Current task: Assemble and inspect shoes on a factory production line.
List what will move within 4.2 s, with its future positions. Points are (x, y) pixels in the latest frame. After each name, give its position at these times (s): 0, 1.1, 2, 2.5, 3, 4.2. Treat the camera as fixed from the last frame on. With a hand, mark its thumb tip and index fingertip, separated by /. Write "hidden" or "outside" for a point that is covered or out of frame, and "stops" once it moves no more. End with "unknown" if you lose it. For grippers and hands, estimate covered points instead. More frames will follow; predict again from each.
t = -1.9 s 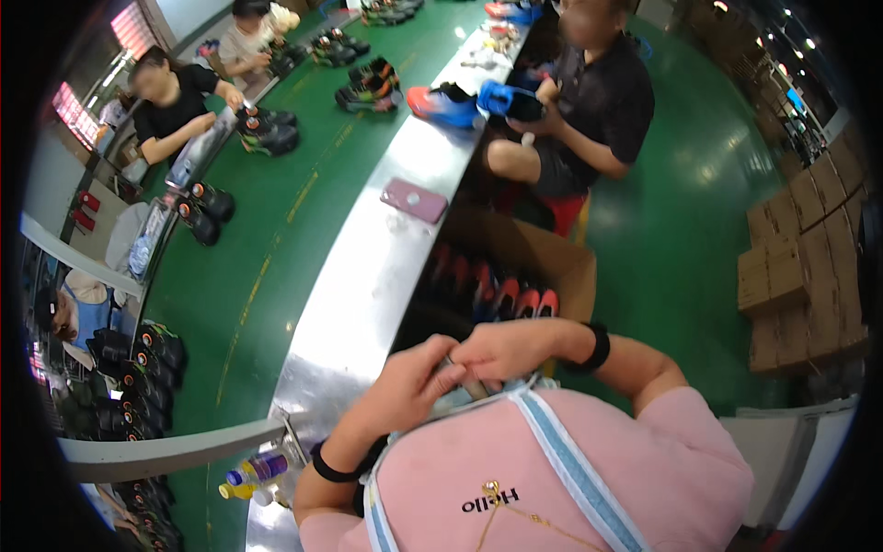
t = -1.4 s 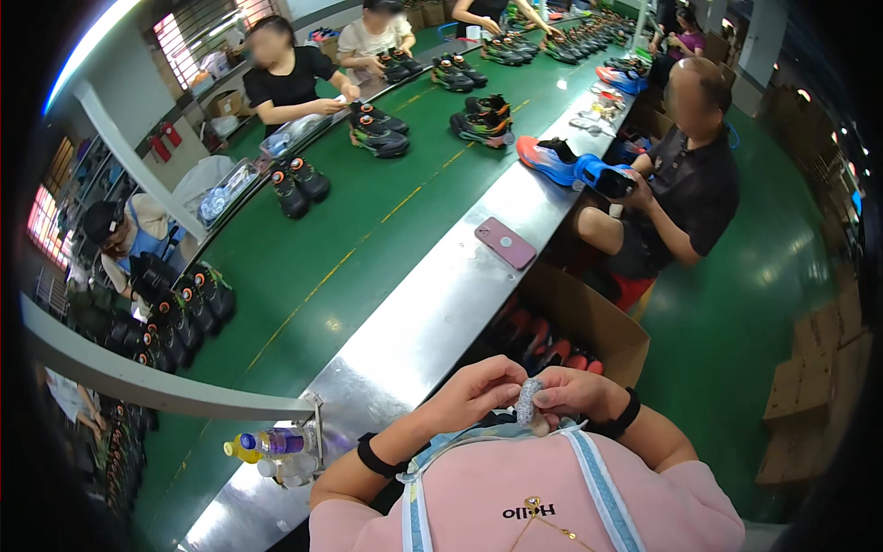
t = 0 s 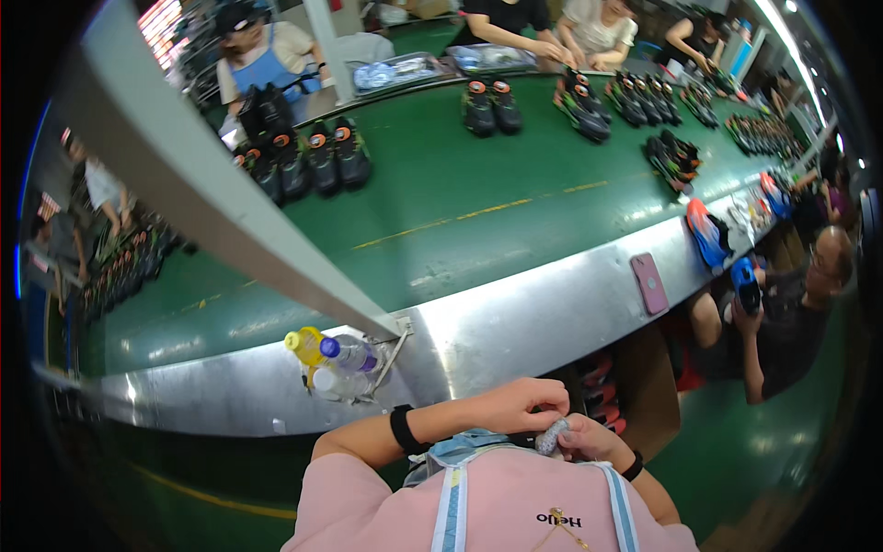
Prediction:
grey knitted finger sleeve: (552, 436) outside (764, 486) (804, 433) (818, 428) hidden
left hand: (557, 420)/(558, 416) outside (751, 497)/(749, 497) (790, 445)/(787, 442) (813, 429)/(811, 427) unknown
right hand: (560, 436)/(548, 450) outside (763, 493)/(761, 483) (807, 439)/(797, 441) (820, 430)/(814, 427) unknown

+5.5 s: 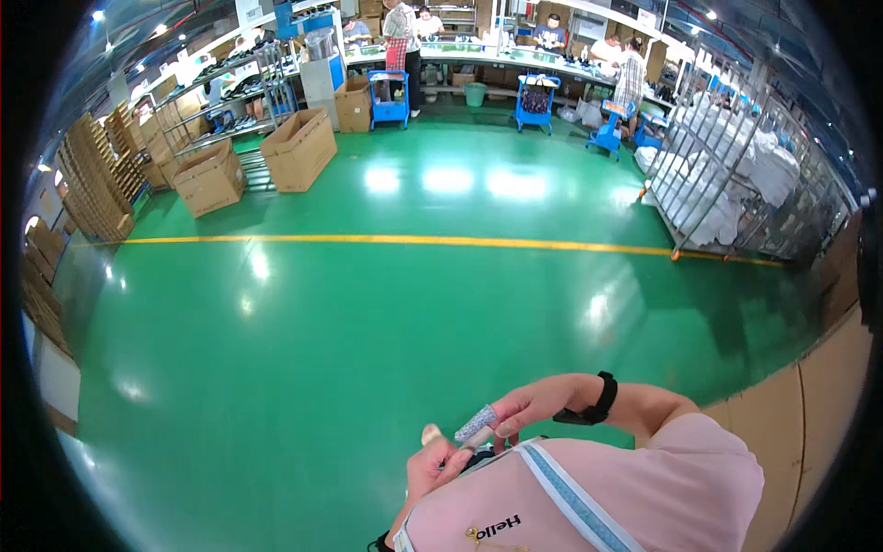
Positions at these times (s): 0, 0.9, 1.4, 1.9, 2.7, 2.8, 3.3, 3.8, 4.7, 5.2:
grey knitted finger sleeve: (476, 424) (429, 121) (477, 72) (471, 62) (490, 46) (491, 45) (498, 45) (506, 47) (511, 53) (520, 65)
cream rubber finger cot: (477, 439) (458, 117) (454, 74) (464, 60) (486, 46) (486, 45) (496, 44) (504, 47) stops
left hand: (468, 453)/(454, 463) (441, 134)/(443, 129) (461, 74)/(461, 76) (469, 59)/(473, 61) (490, 47)/(490, 46) (490, 46)/(490, 45) (499, 44)/(499, 45) (508, 47)/(508, 49) (507, 51)/(506, 52) (504, 54)/(503, 54)
right hand: (498, 431)/(476, 440) (437, 125)/(441, 128) (477, 74)/(473, 73) (475, 63)/(472, 65) (493, 45)/(490, 47) (494, 44)/(491, 46) (500, 44)/(498, 46) (508, 46)/(506, 47) (513, 52)/(511, 53) (517, 64)/(519, 65)

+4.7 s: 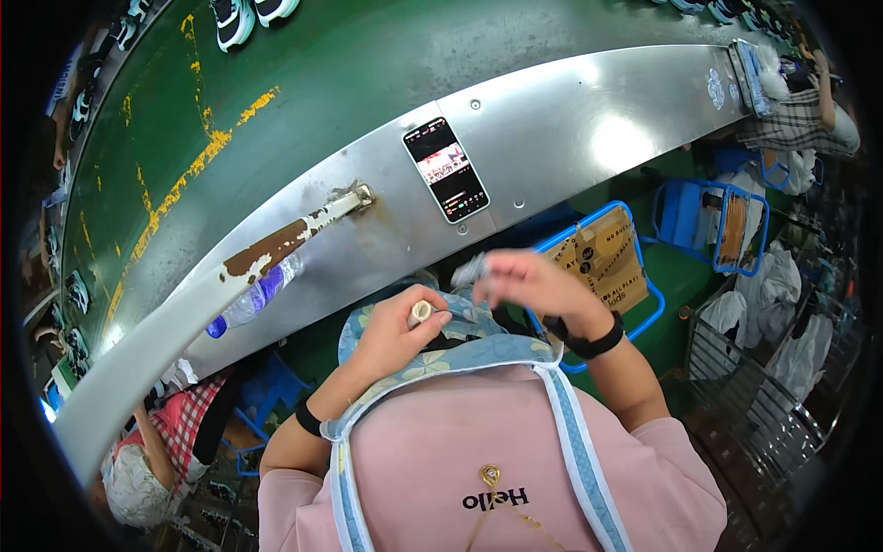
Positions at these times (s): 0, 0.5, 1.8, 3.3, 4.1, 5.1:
grey knitted finger sleeve: (469, 272) (500, 172) (497, 167) (491, 159) (498, 145) (548, 116)
cream rubber finger cot: (419, 313) (411, 313) (409, 305) (397, 287) (453, 204) (523, 140)
left hand: (448, 319)/(440, 314) (435, 318)/(428, 316) (431, 309)/(424, 306) (421, 289)/(415, 291) (472, 189)/(469, 180) (534, 133)/(533, 136)
right hand: (486, 288)/(470, 285) (490, 206)/(497, 184) (482, 209)/(496, 178) (476, 211)/(493, 172) (519, 154)/(503, 159) (567, 125)/(551, 130)

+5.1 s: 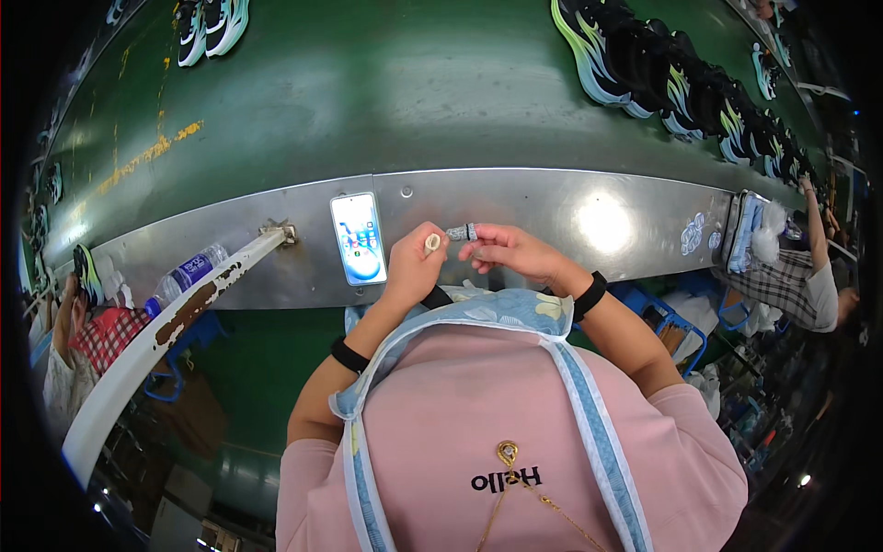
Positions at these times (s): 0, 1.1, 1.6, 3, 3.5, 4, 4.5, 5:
grey knitted finger sleeve: (461, 233) (453, 232) (443, 223) (388, 212) (388, 212) (389, 206) (430, 216) (440, 212)
cream rubber finger cot: (432, 243) (430, 233) (442, 247) (458, 250) (439, 274) (459, 201) (456, 196) (467, 188)
left hand: (445, 241)/(445, 241) (435, 236)/(430, 233) (456, 250)/(449, 242) (476, 260)/(462, 256) (449, 280)/(437, 274) (396, 226)/(396, 216) (428, 222)/(423, 224) (439, 221)/(435, 221)
right hand: (476, 249)/(461, 245) (508, 228)/(488, 217) (472, 252)/(447, 235) (475, 266)/(463, 256) (461, 283)/(429, 269) (467, 227)/(449, 203) (463, 233)/(445, 188) (461, 227)/(455, 183)

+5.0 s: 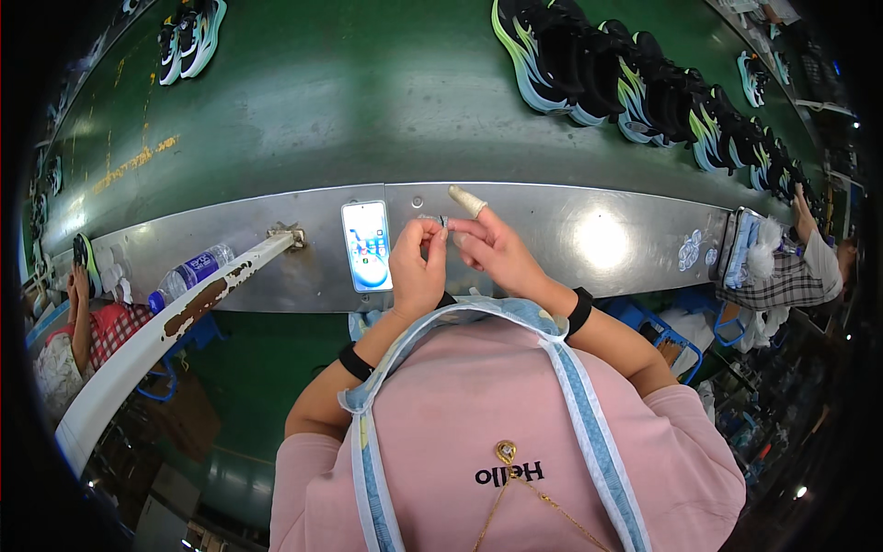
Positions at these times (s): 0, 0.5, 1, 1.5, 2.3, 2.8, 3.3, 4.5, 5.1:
grey knitted finger sleeve: (441, 224) (456, 242) (459, 259) hidden hidden (468, 209) (483, 235) (488, 171) (503, 187)
cream rubber finger cot: (468, 201) (469, 204) (466, 221) (454, 214) (467, 202) (487, 184) (491, 187) (508, 156) (502, 174)
left hand: (440, 233)/(437, 232) (440, 234)/(457, 229) (460, 252)/(460, 246) (454, 229)/(461, 227) (463, 220)/(457, 213) (476, 236)/(475, 227) (464, 225)/(479, 219) (491, 207)/(486, 198) (489, 207)/(478, 187)
right hand: (461, 239)/(457, 197) (470, 233)/(451, 204) (477, 251)/(452, 223) (471, 255)/(442, 210) (488, 257)/(462, 188) (494, 237)/(466, 188) (509, 222)/(477, 184) (543, 163)/(489, 148) (523, 175)/(481, 175)

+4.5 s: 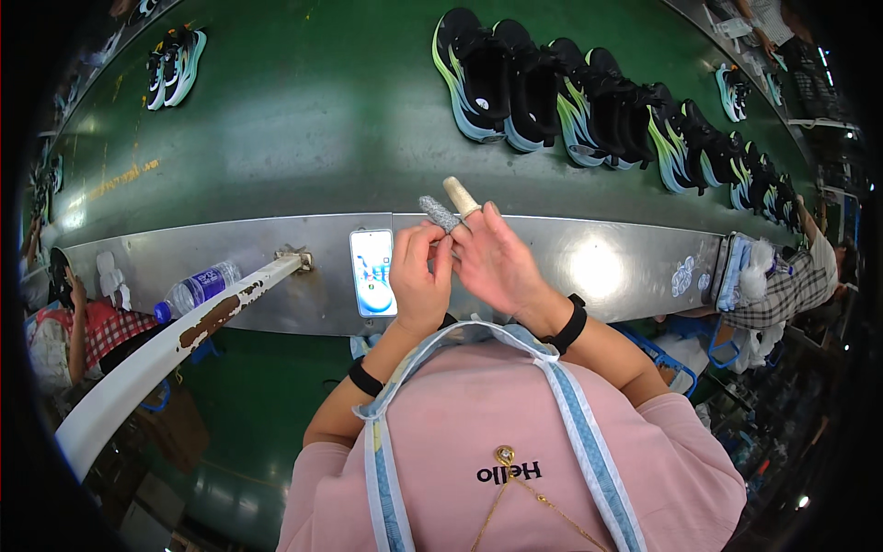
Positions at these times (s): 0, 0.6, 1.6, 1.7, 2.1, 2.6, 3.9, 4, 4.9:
grey knitted finger sleeve: (439, 213) (454, 227) hidden hidden hidden hidden hidden hidden hidden
cream rubber finger cot: (461, 197) (461, 212) (604, 134) (589, 163) (502, 306) (500, 264) (533, 272) (532, 270) (446, 271)
black sneaker with green-blue sole: (469, 76) (469, 76) (554, 84) (543, 121) (457, 249) (465, 285) (465, 285) (465, 285) (460, 273)
black sneaker with green-blue sole: (521, 86) (521, 86) (595, 91) (592, 131) (533, 246) (528, 278) stops
left hand: (449, 243)/(444, 235) (447, 243)/(435, 226) (545, 148)/(539, 130) (523, 183)/(517, 162) (435, 325)/(425, 290) (509, 318)/(515, 322) (522, 297)/(528, 297) (521, 299)/(529, 298) (430, 287)/(420, 277)
right hand: (490, 203)/(446, 190) (477, 214)/(444, 213) (590, 151)/(600, 142) (576, 190)/(587, 177) (495, 336)/(507, 318) (527, 286)/(497, 271) (554, 293)/(528, 277) (545, 291)/(523, 277) (470, 284)/(450, 278)

